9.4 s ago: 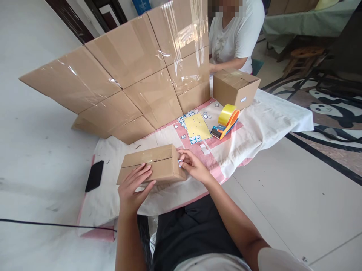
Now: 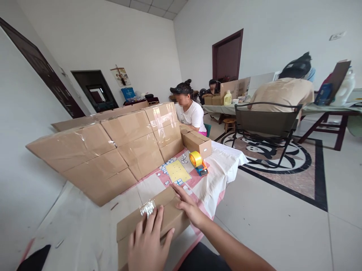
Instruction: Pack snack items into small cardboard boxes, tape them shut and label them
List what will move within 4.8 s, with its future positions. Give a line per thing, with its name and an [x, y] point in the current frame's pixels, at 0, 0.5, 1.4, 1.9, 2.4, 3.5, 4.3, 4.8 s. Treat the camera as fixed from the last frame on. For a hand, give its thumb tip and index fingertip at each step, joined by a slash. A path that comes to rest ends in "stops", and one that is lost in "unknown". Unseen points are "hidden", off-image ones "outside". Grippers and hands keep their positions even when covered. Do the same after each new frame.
small cardboard box with snacks: [153, 224] [154, 222] [146, 223] [146, 225] [145, 224] [140, 233] stops
tape dispenser with yellow roll: [198, 163] [198, 163] [198, 163] [198, 163] [198, 162] [211, 211] [209, 249] [206, 234]
left hand: [165, 226]/[162, 207] [166, 225]/[161, 208] [157, 225]/[151, 208] [156, 228]/[149, 210] [157, 227]/[148, 212] [199, 195]/[198, 185] [183, 226]/[193, 207] [167, 227]/[177, 207]
right hand: [177, 207]/[171, 184] [178, 206]/[171, 185] [167, 203]/[161, 187] [173, 198]/[169, 193] [199, 157]/[202, 154] [216, 186]/[209, 190] outside/[197, 254] [219, 225]/[205, 232]

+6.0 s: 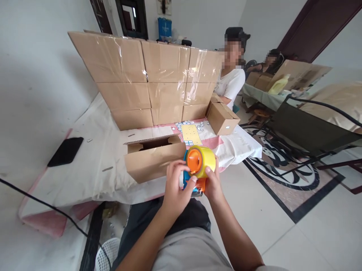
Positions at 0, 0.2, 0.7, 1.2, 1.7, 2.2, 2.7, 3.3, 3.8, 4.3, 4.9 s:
tape dispenser with yellow roll: [199, 167] [198, 163] [195, 164] [199, 159] [193, 164] [201, 154] [199, 160] [204, 154] [209, 148] [214, 143] [210, 141]
strip of clear tape: hidden hidden hidden hidden hidden [200, 173] [203, 177] [203, 178] [184, 178] [164, 178] [173, 159]
left hand: [193, 175]/[191, 167] [193, 179]/[191, 170] [195, 179]/[195, 179] [204, 182]/[202, 188] [199, 184]/[198, 189] [203, 167]/[199, 176] [208, 175]/[202, 182] [207, 177]/[203, 184] unknown
right hand: [207, 165]/[203, 155] [204, 162]/[198, 159] [207, 163]/[201, 160] [209, 157]/[203, 158] [205, 160]/[199, 161] [203, 149]/[207, 157] [212, 147]/[203, 149] [218, 144]/[213, 142] unknown

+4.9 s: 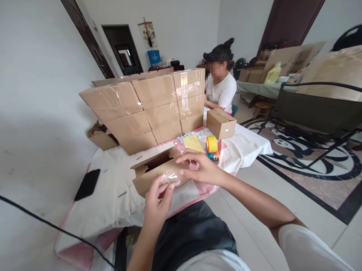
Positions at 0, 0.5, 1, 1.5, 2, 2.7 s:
strip of clear tape: [171, 176] [169, 170] [157, 167] [158, 167] [159, 170] [161, 169]
left hand: [173, 184]/[168, 176] [157, 179]/[151, 174] [162, 182]/[153, 164] [162, 184]/[152, 166] [162, 184]/[152, 165] [160, 186]/[162, 175]
right hand: [179, 171]/[176, 166] [172, 162]/[175, 166] [154, 161]/[160, 160] [156, 167]/[160, 160] stops

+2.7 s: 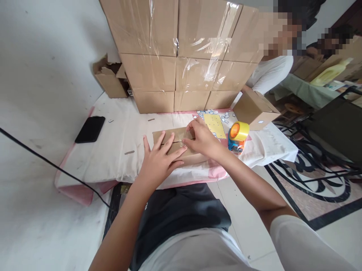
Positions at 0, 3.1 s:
small cardboard box with snacks: [178, 148] [181, 138]
strip of clear tape: [186, 142] [201, 109]
left hand: [182, 160]/[185, 148] [186, 149]/[187, 129]
right hand: [184, 139]/[188, 132] [211, 129]/[213, 132]

